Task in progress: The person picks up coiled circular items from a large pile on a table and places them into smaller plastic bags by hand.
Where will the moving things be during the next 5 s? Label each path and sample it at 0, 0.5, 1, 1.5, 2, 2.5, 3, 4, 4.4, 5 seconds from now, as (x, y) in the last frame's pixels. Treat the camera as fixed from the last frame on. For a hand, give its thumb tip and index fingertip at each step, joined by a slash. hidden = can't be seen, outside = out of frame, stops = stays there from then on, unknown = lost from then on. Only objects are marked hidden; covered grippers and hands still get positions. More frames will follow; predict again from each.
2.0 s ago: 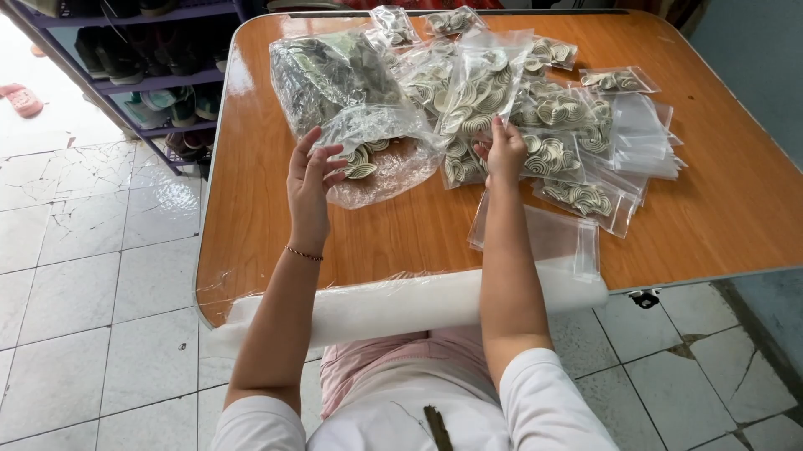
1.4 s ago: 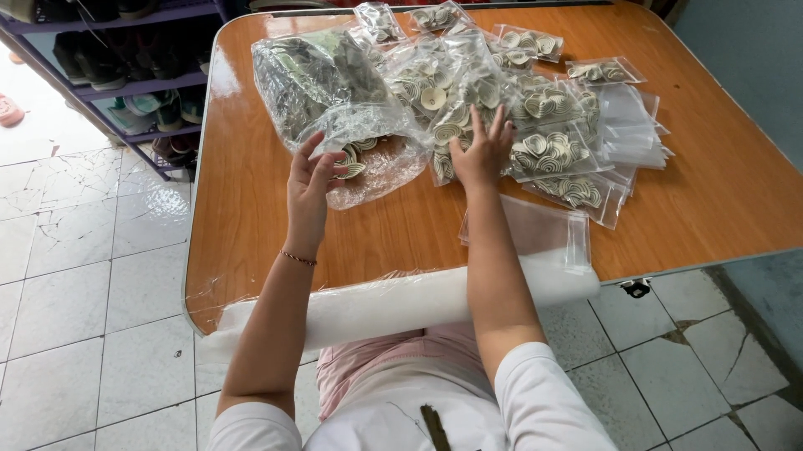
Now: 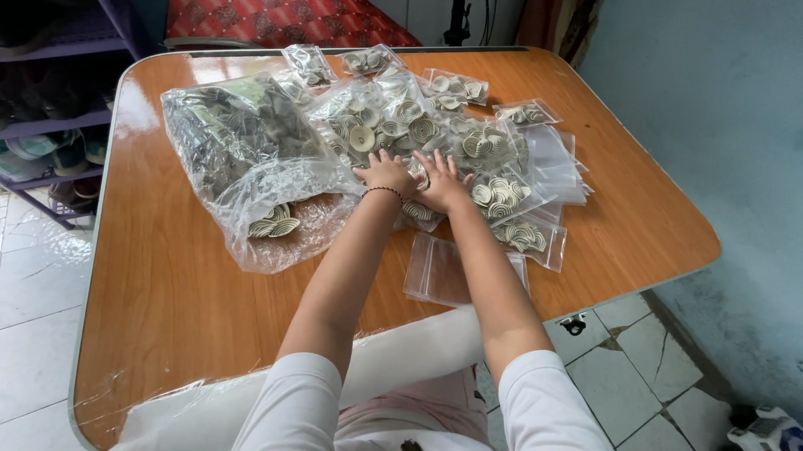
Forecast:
clear zip bag filled with coiled items: (427, 175) (435, 176) (434, 169) (438, 169) (484, 185) stops
empty clear zip bag: (462, 273) (462, 273) (462, 273) (462, 273) (462, 273) (457, 266) (430, 258) (326, 179) (325, 182) (339, 172)
left hand: (418, 174)/(400, 157) (410, 151)/(387, 135) (414, 158)/(394, 139) (419, 161)/(390, 137) (448, 167)/(418, 118) (452, 308)/(450, 256) (389, 267)/(389, 268) (314, 226)/(298, 192) (326, 227)/(304, 190) (316, 226)/(255, 197)
right hand: (409, 187)/(413, 152) (418, 151)/(421, 138) (404, 143)/(414, 129) (406, 144)/(424, 127) (436, 134)/(451, 100) (443, 160)/(464, 114) (448, 139)/(451, 116) (384, 203)/(389, 184) (363, 224)/(364, 207) (385, 211)/(378, 201)

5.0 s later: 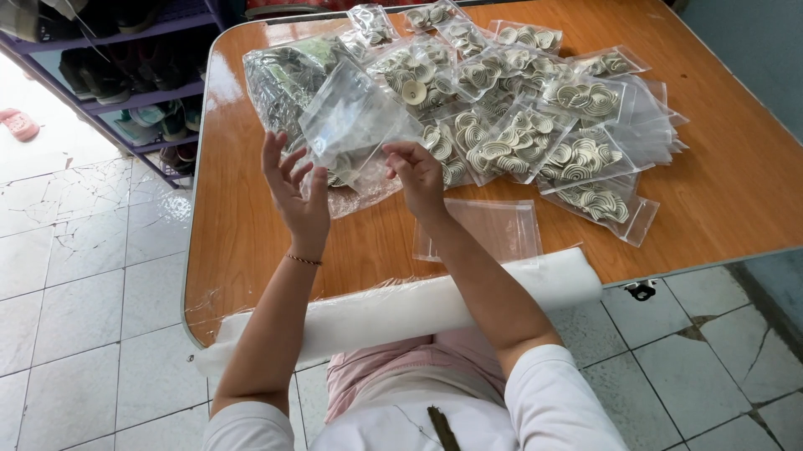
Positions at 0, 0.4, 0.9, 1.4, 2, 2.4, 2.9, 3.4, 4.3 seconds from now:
empty clear zip bag: (355, 121) (348, 130) (359, 129) (373, 129) (360, 112) (359, 112) (332, 113) (315, 119) (315, 121)
left hand: (323, 167)/(267, 136) (385, 191)/(359, 154) (378, 190)/(361, 162) (370, 189)/(369, 162) (381, 196)/(385, 184) (379, 197)/(386, 187) (374, 192)/(376, 192) stops
right hand: (392, 156)/(385, 147) (377, 172)/(373, 161) (375, 184)/(371, 165) (373, 183)/(379, 164) (381, 197)/(393, 156) (380, 205)/(392, 159) (372, 206)/(376, 161) (380, 182)/(376, 160) (375, 182)/(375, 171)

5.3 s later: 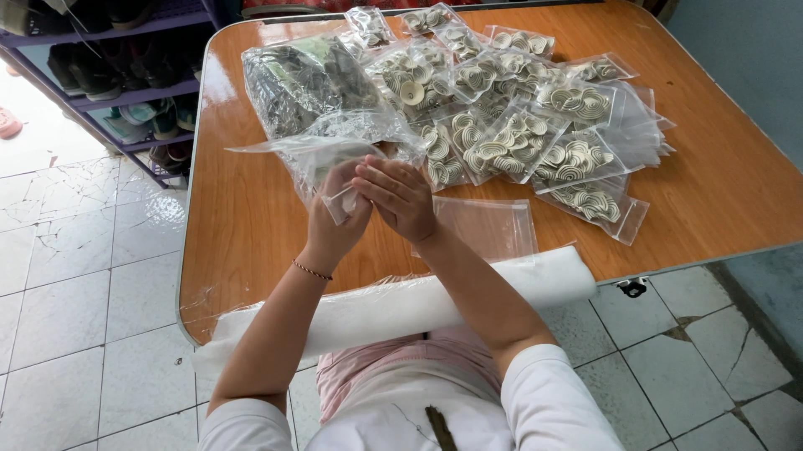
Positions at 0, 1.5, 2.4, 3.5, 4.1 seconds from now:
empty clear zip bag: (314, 163) (308, 142) (311, 137) (340, 124) (384, 137)
left hand: (369, 191)/(365, 162) (359, 188)/(338, 139) (357, 186)/(349, 145) (354, 201)/(360, 156) (352, 209)/(359, 201)
right hand: (368, 196)/(350, 183) (359, 187)/(362, 187) (360, 183)/(367, 186) (352, 200)/(369, 191) (354, 208)/(366, 208)

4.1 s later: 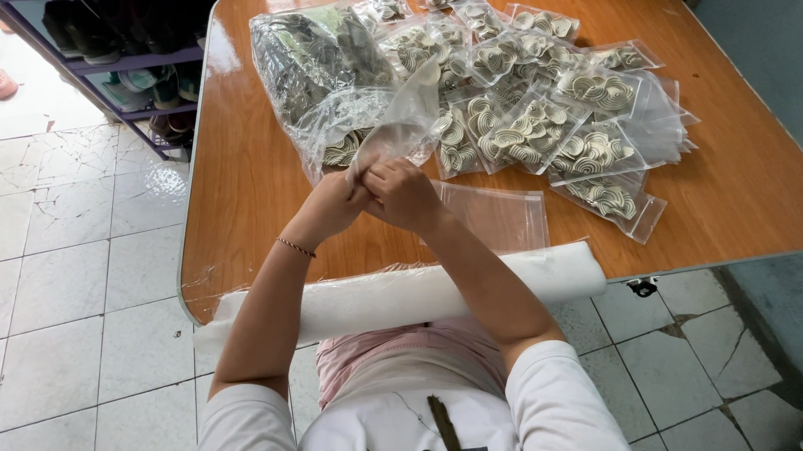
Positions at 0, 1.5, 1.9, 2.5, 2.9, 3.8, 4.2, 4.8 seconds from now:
empty clear zip bag: (401, 119) (370, 90) (318, 100) (329, 131) (324, 133) (356, 109) (355, 109) (352, 117)
left hand: (364, 195)/(371, 186) (363, 167)/(369, 133) (338, 148)/(342, 119) (350, 154)/(344, 115) (349, 155)/(341, 115) (378, 174)/(323, 110) (338, 147)/(330, 108) (340, 147)/(329, 112)
right hand: (365, 193)/(378, 193) (375, 165)/(384, 177) (356, 178)/(352, 168) (352, 173)/(351, 142) (351, 175)/(349, 138) (388, 147)/(394, 102) (383, 149)/(383, 110) (372, 158)/(373, 117)

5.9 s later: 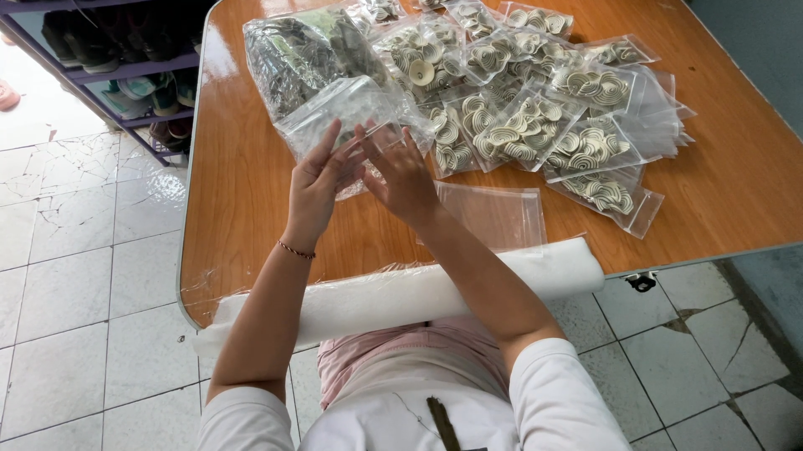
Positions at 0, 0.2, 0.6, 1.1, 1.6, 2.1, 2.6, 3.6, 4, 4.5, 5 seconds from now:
empty clear zip bag: (341, 123) (339, 120) (337, 118) (335, 112) (341, 121) (347, 127) (349, 107) (345, 103) (343, 109) (345, 113) (335, 98)
left hand: (340, 155)/(335, 121) (340, 155)/(334, 122) (343, 154)/(334, 116) (354, 159)/(347, 122) (354, 160)/(347, 124) (360, 163)/(355, 124) (353, 160)/(355, 139) (359, 165)/(365, 142) (361, 167)/(366, 142) (364, 170)/(364, 146) (367, 167)/(370, 143)
right hand: (361, 171)/(356, 131) (358, 174)/(354, 132) (360, 177)/(361, 131) (374, 164)/(364, 132) (374, 155)/(362, 133) (378, 145)/(373, 138) (384, 144)/(380, 137) (387, 144)/(385, 141) (383, 148)/(378, 141) (378, 154)/(373, 144) (378, 154)/(376, 151)

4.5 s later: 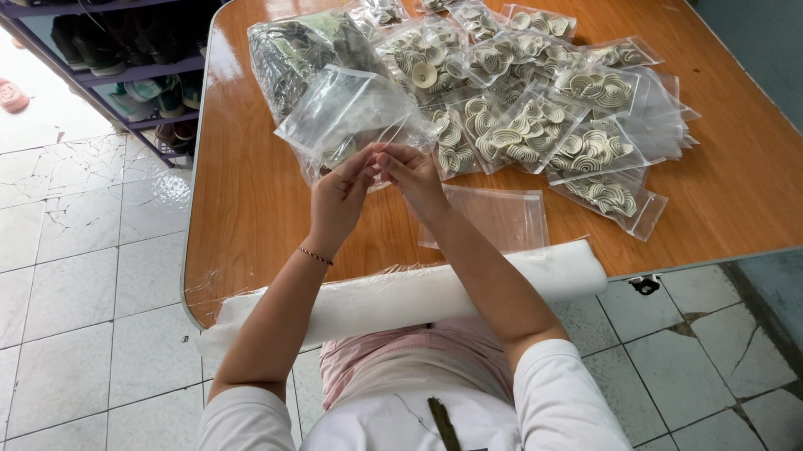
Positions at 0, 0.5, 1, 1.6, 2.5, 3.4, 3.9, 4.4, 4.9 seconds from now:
empty clear zip bag: (349, 115) (339, 100) (353, 122) (351, 96) (372, 118) (369, 124) (380, 128) stops
left hand: (367, 172)/(367, 147) (371, 169)/(373, 145) (372, 171)/(371, 143) (362, 168)/(363, 133) (366, 169)/(353, 128) (290, 138)/(284, 109) (309, 150)/(313, 129) (320, 149)/(309, 127) (327, 152)/(319, 138)
right hand: (381, 156)/(376, 146) (381, 156)/(379, 153) (378, 153)/(370, 151) (391, 149)/(378, 146) (378, 156)/(372, 160) (424, 141)/(416, 144) (441, 141)/(435, 144) (429, 138)/(435, 147) (424, 136)/(439, 148)

